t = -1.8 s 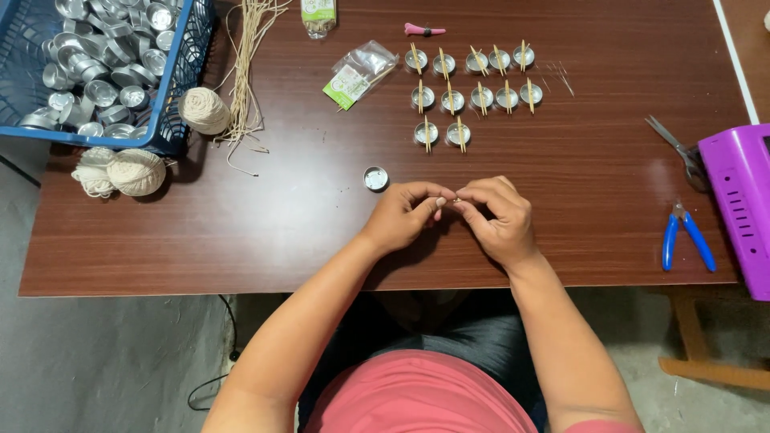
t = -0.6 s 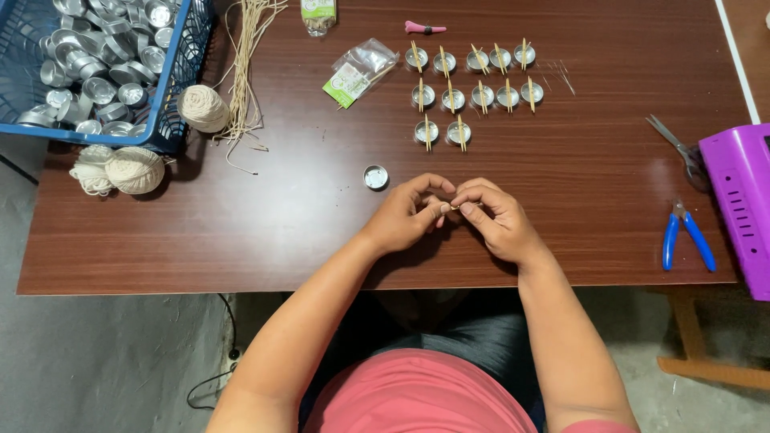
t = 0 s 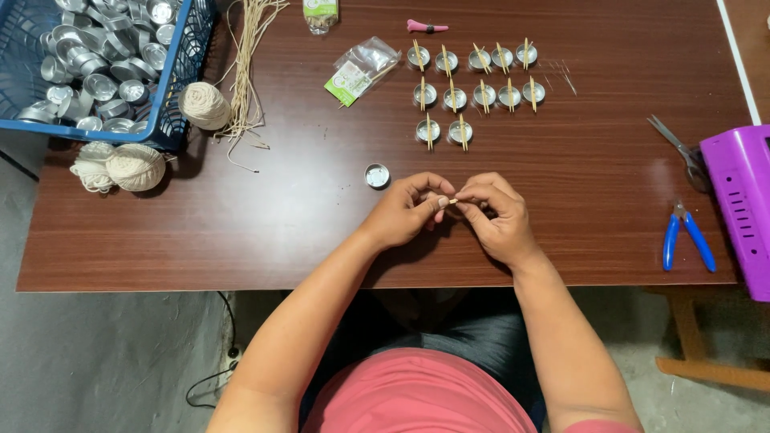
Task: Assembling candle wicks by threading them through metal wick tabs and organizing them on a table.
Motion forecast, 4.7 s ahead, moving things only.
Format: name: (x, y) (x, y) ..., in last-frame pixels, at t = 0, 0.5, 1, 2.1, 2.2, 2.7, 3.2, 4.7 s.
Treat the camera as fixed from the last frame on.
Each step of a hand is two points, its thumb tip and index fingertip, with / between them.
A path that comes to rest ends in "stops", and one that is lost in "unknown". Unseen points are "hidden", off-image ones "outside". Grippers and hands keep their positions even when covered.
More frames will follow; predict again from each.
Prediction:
wooden stick wick holder: (451, 202) (455, 197) (455, 196) (452, 203) (451, 206) (455, 202) (454, 198) (383, 169)
left hand: (444, 199)/(452, 192) (444, 197)/(450, 189) (442, 197)/(447, 188) (444, 200)/(451, 197) (443, 202)/(450, 201) (443, 202)/(445, 198) (444, 199)/(445, 193) (378, 178)/(377, 172)
right hand: (457, 201)/(455, 196) (462, 202)/(461, 204) (458, 201)/(472, 202) (459, 197)/(459, 197) (458, 199)/(458, 199) (464, 199)/(467, 182) (469, 186)/(466, 188) (461, 189)/(460, 185)

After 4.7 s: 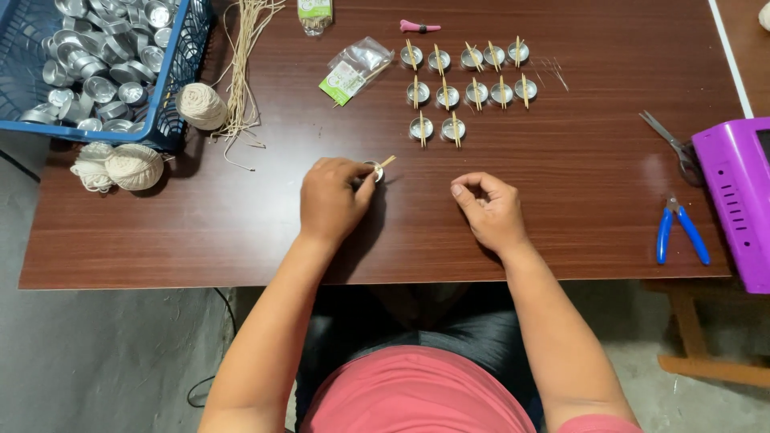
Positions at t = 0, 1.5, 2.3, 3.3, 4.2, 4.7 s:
wooden stick wick holder: (379, 167) (428, 191) (493, 145) (489, 130) stops
aluminium tealight cup: (373, 172) (430, 192) (490, 141) (487, 125) stops
left hand: (375, 176)/(373, 170) (433, 206)/(419, 186) (444, 217)/(420, 187) stops
right hand: (457, 186)/(455, 182) (443, 190)/(447, 195) (499, 141)/(507, 145) (478, 154)/(498, 111) (475, 145)/(494, 117) (477, 139)/(495, 121)

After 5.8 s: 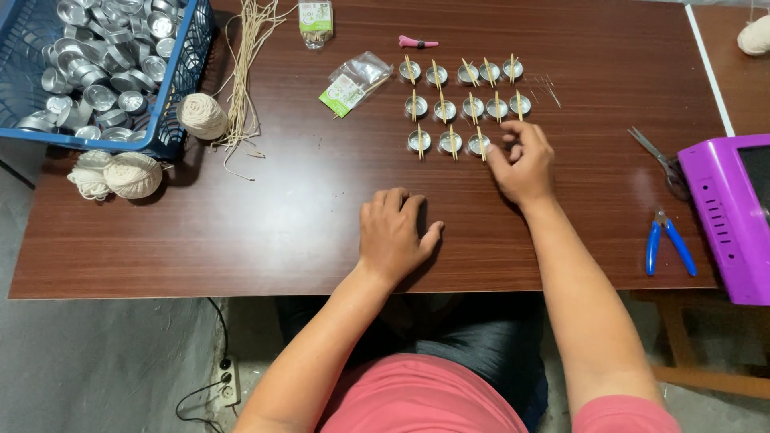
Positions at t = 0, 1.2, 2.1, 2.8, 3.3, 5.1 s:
left hand: (436, 226)/(420, 202) (436, 228)/(421, 203) (338, 173)/(290, 147) (262, 145)/(243, 132) (253, 113)/(249, 117) outside
right hand: (486, 148)/(501, 128) (547, 151)/(554, 134) (543, 159)/(552, 137) (541, 159)/(549, 138) stops

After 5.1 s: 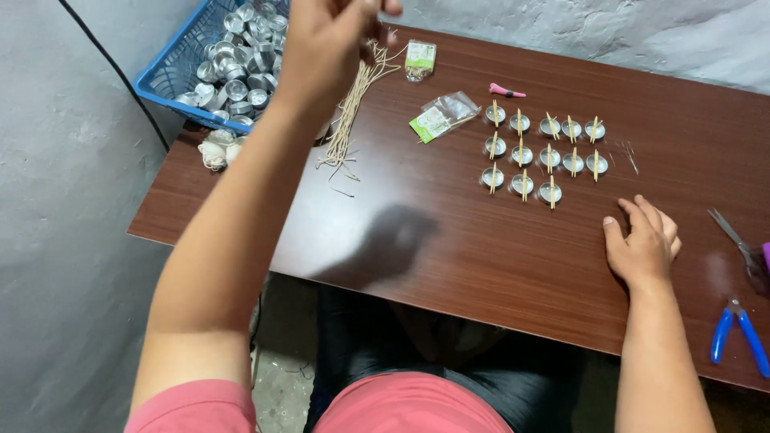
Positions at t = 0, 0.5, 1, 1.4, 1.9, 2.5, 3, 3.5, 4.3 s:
long wick string: hidden (536, 243) (537, 270) (534, 281) (512, 290) (527, 282) (434, 225) (418, 225) (452, 233)
black-handled scissors: (742, 248) (742, 248) (742, 248) (742, 248) (742, 248) (742, 248) (736, 235) (695, 237) (665, 265)
left hand: (379, 22)/(384, 11) (466, 314)/(471, 316) (456, 351)/(461, 357) (450, 349)/(453, 354) (440, 329)/(424, 336) (521, 285)/(531, 297) (443, 225)/(449, 231) (435, 212)/(443, 212) (458, 225)/(459, 235)
right hand: (610, 219)/(619, 203) (532, 234)/(505, 229) (605, 187)/(587, 223) (643, 185)/(615, 224) (673, 206)/(642, 242) (636, 234)/(599, 257) (709, 239)/(727, 225) (683, 247)/(690, 229) (671, 291)/(681, 268)

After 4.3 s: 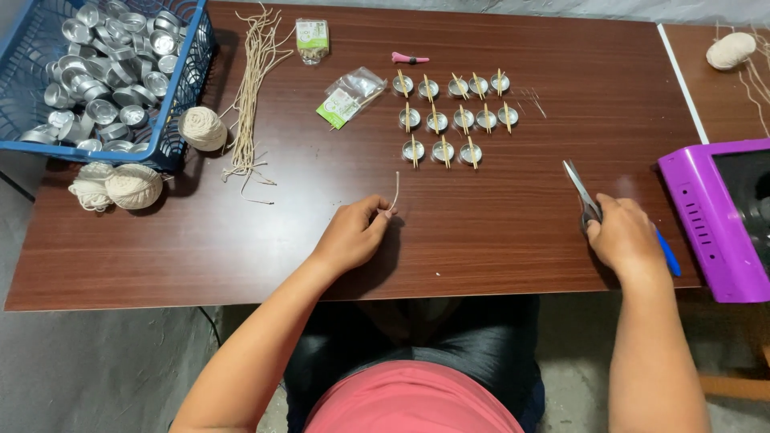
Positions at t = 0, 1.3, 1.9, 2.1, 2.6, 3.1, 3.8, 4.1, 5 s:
long wick string: (384, 220) (391, 215) (390, 213) (391, 212) (388, 214) (379, 204) (386, 208) (381, 199) (563, 197)
black-handled scissors: (585, 201) (431, 246) (429, 244) (428, 244) (427, 242) (482, 216) (606, 186) stops
left hand: (387, 211)/(391, 220) (393, 215)/(398, 214) (390, 213)/(394, 214) (391, 213)/(394, 214) (388, 212)/(390, 214) (377, 203)/(383, 207) (388, 209)/(392, 205) (382, 200)/(388, 204) (351, 155)/(349, 148)
right hand: (594, 223)/(599, 200) (432, 275)/(425, 246) (428, 270)/(423, 244) (428, 271)/(423, 243) (428, 270)/(425, 245) (485, 242)/(494, 217) (598, 204)/(610, 197) (595, 191)/(598, 182) (560, 170)/(561, 169)

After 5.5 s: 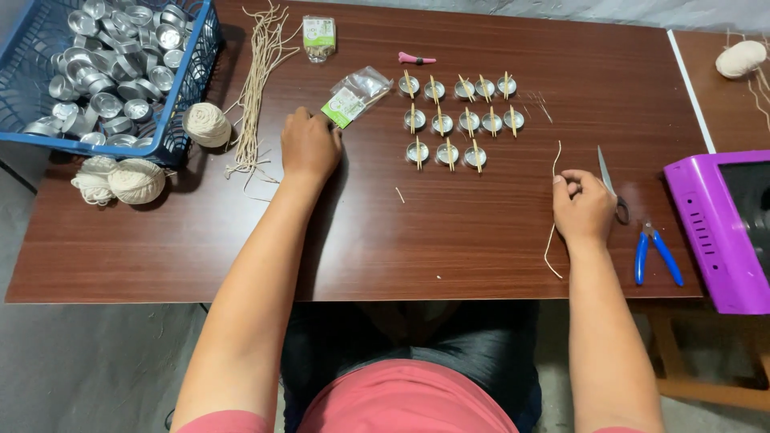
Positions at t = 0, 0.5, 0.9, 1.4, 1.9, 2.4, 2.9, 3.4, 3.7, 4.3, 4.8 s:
short wick piece: (399, 195) (399, 195) (399, 195) (399, 195) (399, 195) (399, 195) (399, 195) (399, 195) (400, 199) (417, 206) (420, 213)
wooden toothpicks: hidden hidden hidden (320, 116) (427, 180) (432, 196) (424, 211) (430, 206) (432, 206) (432, 221) (427, 221)
left hand: (335, 133)/(325, 129) (335, 120)/(332, 122) (321, 123)/(315, 116) (309, 117)/(299, 127) (410, 195)/(411, 197) (415, 210)/(414, 189) (419, 215)/(420, 208) (389, 198)/(394, 189) (391, 191)/(393, 192) (407, 199)/(409, 202) (413, 207)/(414, 210)
right hand: (558, 179)/(564, 175) (561, 183)/(565, 176) (560, 183)/(563, 176) (562, 180)/(563, 175) (447, 198)/(443, 180) (420, 201)/(418, 200) (421, 219)/(416, 216) (422, 208)/(422, 213) (421, 207)/(421, 210) (421, 226)/(421, 229) (420, 223)/(417, 225)

